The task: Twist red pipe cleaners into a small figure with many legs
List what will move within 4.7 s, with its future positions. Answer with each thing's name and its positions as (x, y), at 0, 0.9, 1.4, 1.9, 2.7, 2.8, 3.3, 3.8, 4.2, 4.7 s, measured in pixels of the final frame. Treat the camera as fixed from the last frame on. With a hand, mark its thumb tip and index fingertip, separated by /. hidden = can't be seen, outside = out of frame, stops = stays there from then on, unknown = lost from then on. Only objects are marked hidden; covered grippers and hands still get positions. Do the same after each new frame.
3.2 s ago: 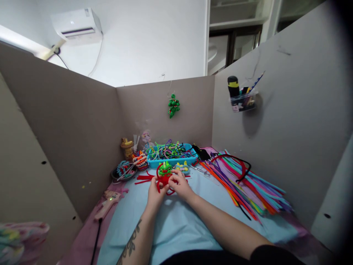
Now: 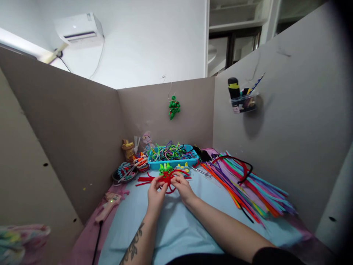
red pipe cleaner figure: (168, 178) (169, 182) (169, 182) (171, 189) (161, 182) (161, 181) (156, 181) (161, 184) stops
left hand: (167, 183)/(163, 177) (168, 184)/(165, 180) (168, 184)/(163, 179) (172, 192)/(168, 180) (165, 181)/(160, 179) (166, 182)/(161, 179) (159, 180)/(153, 179) (164, 184)/(162, 181) (164, 184)/(160, 178) (164, 184)/(161, 179)
right hand: (171, 180)/(172, 185) (170, 184)/(173, 188) (170, 183)/(172, 187) (171, 183)/(174, 189) (174, 177)/(174, 175) (177, 178)/(176, 174) (182, 180)/(182, 180) (188, 166)/(189, 168) (216, 151)/(215, 156) (180, 175)/(175, 176)

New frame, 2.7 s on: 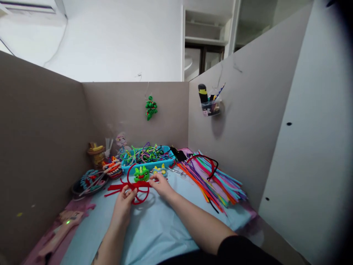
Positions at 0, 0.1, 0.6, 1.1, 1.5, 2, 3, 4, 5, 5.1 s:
red pipe cleaner figure: (134, 189) (135, 188) (129, 189) (135, 191) (134, 189) (133, 189) (143, 189) stops
left hand: (138, 188)/(134, 186) (139, 189)/(135, 186) (132, 187)/(126, 187) (138, 191)/(136, 188) (138, 191)/(134, 185) (138, 191)/(135, 185) (144, 193)/(143, 186) (144, 192)/(139, 188) stops
right hand: (149, 182)/(150, 180) (153, 182)/(152, 178) (159, 183)/(158, 184) (163, 169)/(165, 171) (189, 152)/(189, 157) (154, 180)/(149, 182) (152, 187)/(150, 189) (151, 189)/(150, 193) stops

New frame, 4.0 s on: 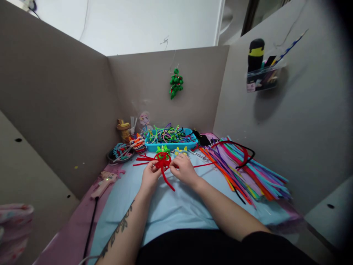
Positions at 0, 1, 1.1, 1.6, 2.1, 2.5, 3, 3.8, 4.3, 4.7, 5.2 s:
right hand: (172, 166)/(171, 169) (170, 166)/(170, 169) (170, 166)/(170, 169) (169, 167)/(170, 170) (168, 166)/(170, 170) (167, 167)/(167, 162) (168, 166)/(167, 166) (169, 167)/(166, 164) (168, 169)/(164, 165) (168, 167)/(165, 162) (167, 168)/(166, 170)

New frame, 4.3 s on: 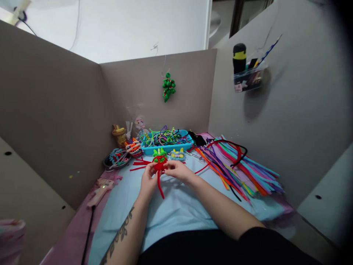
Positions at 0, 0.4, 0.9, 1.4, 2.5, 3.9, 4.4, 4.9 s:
right hand: (164, 173)/(161, 169) (164, 170)/(161, 166) (163, 171)/(162, 174) (163, 169)/(162, 169) (166, 168)/(166, 169) (167, 171)/(168, 174) (165, 170)/(165, 172) (165, 169)/(166, 171)

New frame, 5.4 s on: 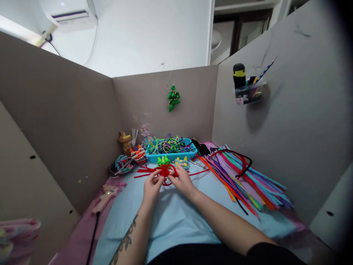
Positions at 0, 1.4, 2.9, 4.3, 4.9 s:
red pipe cleaner figure: (164, 172) (149, 172) (162, 174) (165, 168) (165, 171)
left hand: (165, 177)/(162, 171) (149, 175)/(145, 171) (160, 177)/(157, 171) (164, 169)/(161, 166) (162, 168)/(159, 165)
right hand: (169, 175)/(170, 179) (189, 160)/(188, 162) unknown

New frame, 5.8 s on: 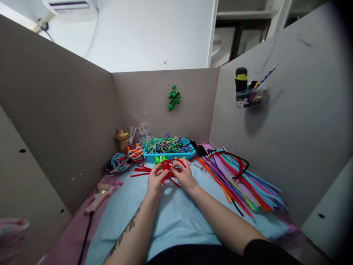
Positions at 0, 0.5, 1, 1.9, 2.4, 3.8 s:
red pipe cleaner figure: (167, 169) (167, 168) (166, 168) (164, 167) (159, 168) (165, 168)
left hand: (168, 170)/(163, 164) (168, 170)/(162, 165) (168, 170)/(162, 165) (164, 169)/(158, 164) (160, 167)/(154, 164) (172, 174)/(162, 161)
right hand: (173, 168)/(172, 168) (171, 169)/(169, 168) (171, 170)/(170, 169) (162, 185)/(158, 185) (169, 182)/(163, 176) (171, 172)/(168, 173)

